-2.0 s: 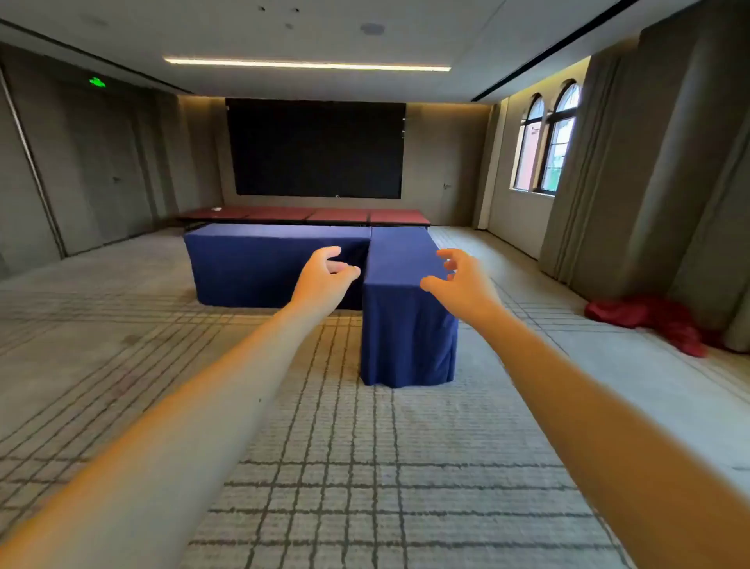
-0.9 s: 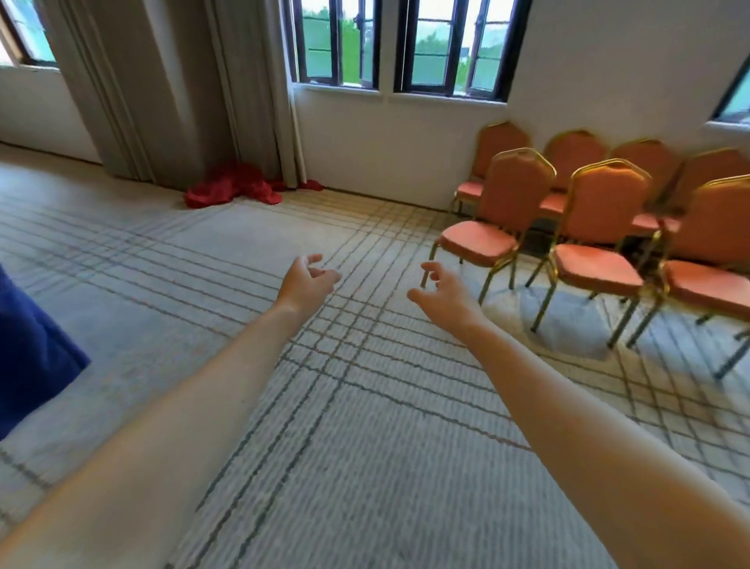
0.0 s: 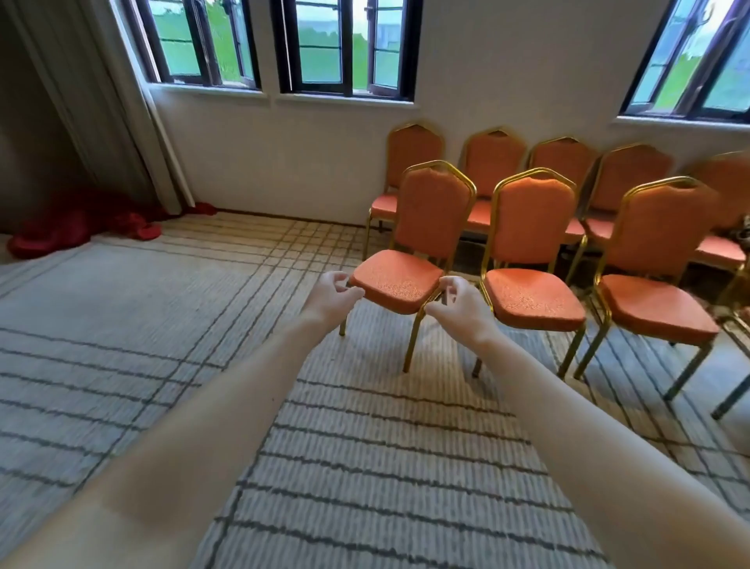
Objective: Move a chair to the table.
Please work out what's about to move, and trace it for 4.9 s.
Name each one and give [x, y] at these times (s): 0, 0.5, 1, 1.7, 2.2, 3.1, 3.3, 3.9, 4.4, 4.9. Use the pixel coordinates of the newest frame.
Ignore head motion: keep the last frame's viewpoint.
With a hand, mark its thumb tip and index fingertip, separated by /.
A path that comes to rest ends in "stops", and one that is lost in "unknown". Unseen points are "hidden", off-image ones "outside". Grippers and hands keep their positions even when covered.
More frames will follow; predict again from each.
orange padded chair with gold frame: [401, 277] [401, 277] [401, 277] [401, 277] [401, 277] [393, 277] [392, 276] [392, 279] [391, 247] [390, 203]
left hand: [363, 288]/[345, 274] [416, 229]/[404, 224] [409, 215]/[396, 216] [378, 220]/[368, 225] [376, 241]/[369, 246] [366, 275]/[363, 286] [366, 272]/[364, 286] [365, 278]/[365, 291] [361, 246]/[362, 263] [353, 196]/[353, 222]
right hand: [425, 304]/[441, 278] [460, 233]/[466, 221] [439, 208]/[438, 201] [405, 206]/[401, 204] [399, 222]/[395, 223] [396, 253]/[400, 256] [395, 251]/[400, 258] [396, 253]/[402, 262] [391, 221]/[397, 234] [383, 173]/[383, 192]

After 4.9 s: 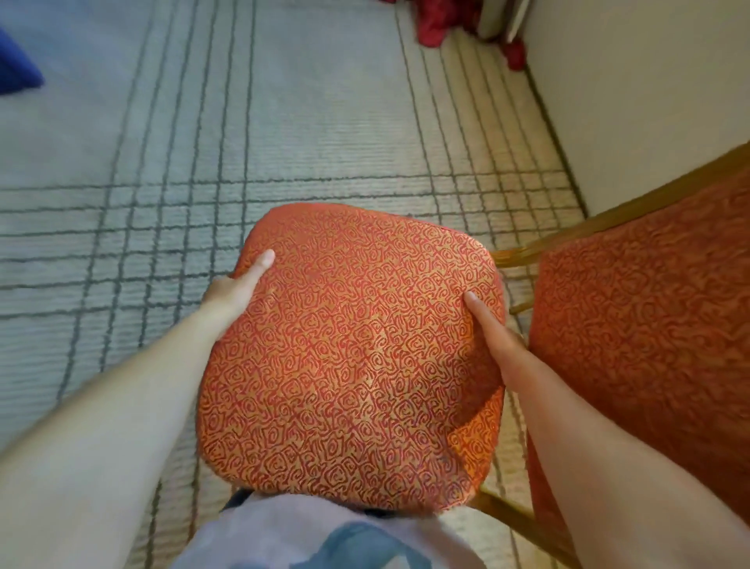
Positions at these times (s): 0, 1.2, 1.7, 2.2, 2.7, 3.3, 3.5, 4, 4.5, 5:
orange padded chair with gold frame: [357, 354] [254, 143] [243, 18] outside outside outside outside outside outside outside
left hand: [269, 249]/[250, 283] [144, 46]/[153, 96] outside outside outside outside outside outside outside outside
right hand: [464, 290]/[464, 311] [335, 73]/[355, 119] outside/[324, 11] outside outside outside outside outside outside outside

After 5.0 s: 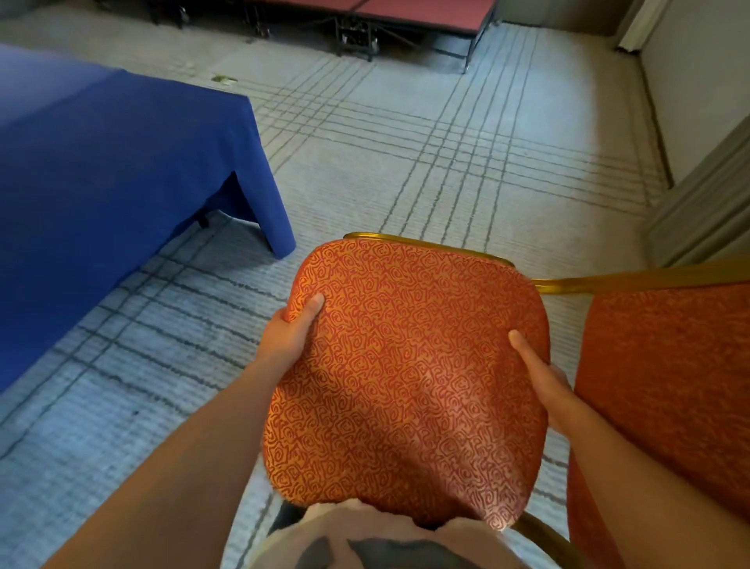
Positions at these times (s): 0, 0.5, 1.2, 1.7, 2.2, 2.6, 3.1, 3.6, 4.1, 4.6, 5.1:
orange padded chair with gold frame: [408, 378] [384, 238] [387, 123] [364, 88] [319, 39] [286, 24] [246, 19] [173, 9] outside outside outside
left hand: [319, 290]/[304, 308] [325, 162]/[314, 184] [340, 65]/[332, 88] [320, 40]/[315, 62] outside/[270, 12] outside/[239, 6] outside/[202, 8] outside outside outside outside
right hand: [510, 329]/[508, 349] [454, 196]/[458, 218] [433, 72]/[441, 104] [400, 44]/[405, 76] [348, 1]/[355, 23] outside/[313, 7] outside/[268, 8] outside outside outside outside

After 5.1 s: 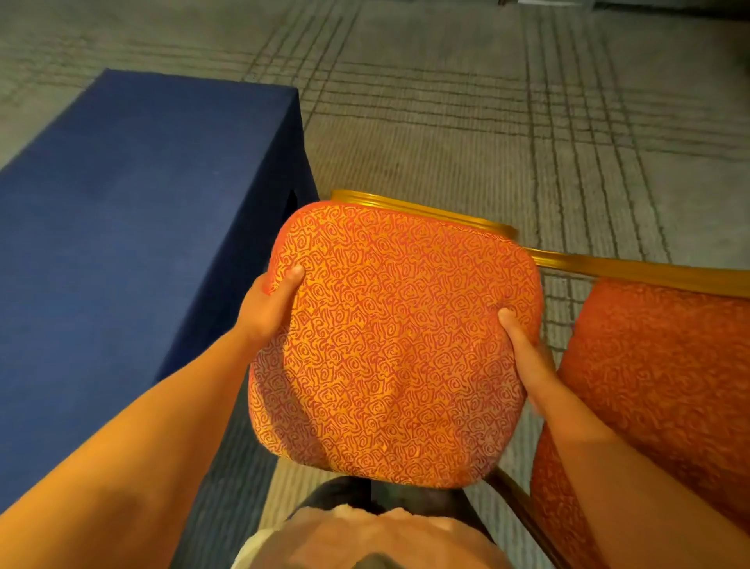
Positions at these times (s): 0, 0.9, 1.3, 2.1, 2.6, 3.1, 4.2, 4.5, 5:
orange padded chair with gold frame: [396, 343] [381, 262] [368, 275] [373, 293] [379, 293] stops
left hand: [302, 265]/[306, 270] [321, 222]/[313, 242] [317, 246]/[309, 261] [324, 262]/[314, 280] [342, 249]/[328, 258] [369, 214]/[372, 223] [480, 180]/[490, 184] [452, 213]/[456, 221] [451, 264]/[452, 270]
right hand: [501, 309]/[499, 317] [434, 234]/[442, 252] [418, 253]/[422, 262] [420, 273]/[435, 283] [409, 256]/[417, 257] [431, 225]/[434, 218] [529, 147]/[511, 141] [496, 174]/[480, 173] [474, 207]/[459, 209]

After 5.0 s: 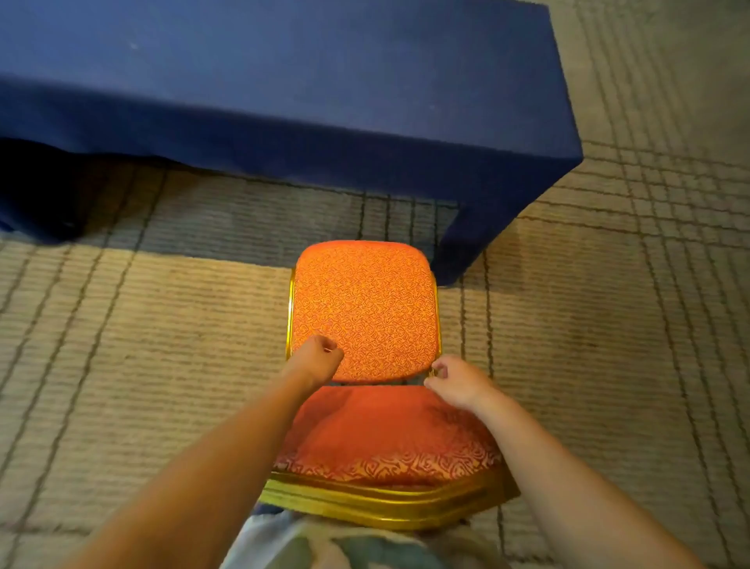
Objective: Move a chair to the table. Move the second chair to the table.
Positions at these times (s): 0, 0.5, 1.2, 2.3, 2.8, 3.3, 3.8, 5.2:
orange padded chair with gold frame: [364, 311] [364, 311] [366, 307] [383, 211] [399, 190] [403, 189] [396, 151] hidden
left hand: [341, 350]/[337, 355] [319, 392]/[310, 394] [316, 402]/[278, 408] [340, 249]/[311, 268] [362, 177]/[331, 193] [367, 169]/[340, 182] [344, 119]/[336, 135] outside
right hand: [425, 379]/[432, 366] [432, 393]/[443, 388] [433, 394]/[453, 405] [441, 260]/[453, 282] [451, 195]/[463, 218] [446, 180]/[457, 197] [388, 122]/[398, 139] outside

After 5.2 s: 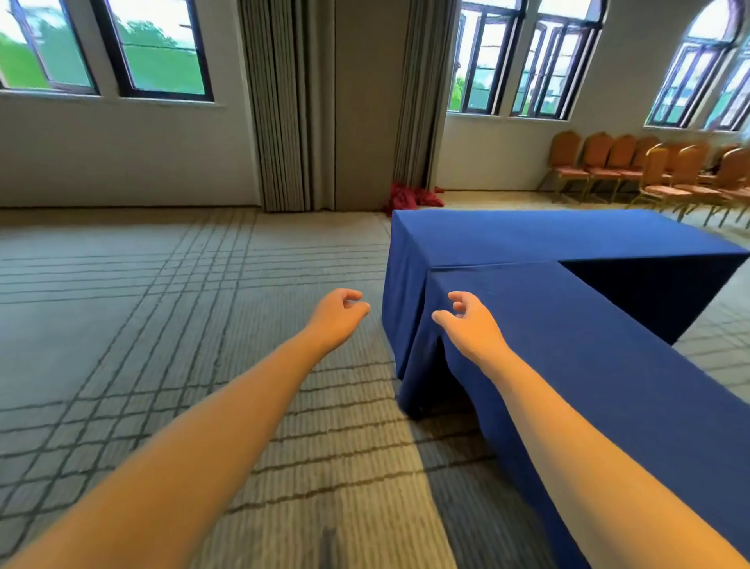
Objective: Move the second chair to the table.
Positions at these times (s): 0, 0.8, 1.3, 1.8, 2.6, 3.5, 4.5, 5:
left hand: [367, 303]/[361, 296] [356, 175]/[355, 176] [343, 161]/[343, 163] [351, 142]/[351, 145] [403, 136]/[404, 138] [464, 122]/[466, 125] [527, 124]/[528, 126] [558, 122]/[559, 124]
right hand: [436, 311]/[451, 290] [391, 186]/[403, 180] [372, 170]/[382, 167] [373, 149]/[382, 148] [417, 140]/[427, 142] [478, 126]/[488, 127] [540, 129]/[549, 130] [572, 128]/[580, 129]

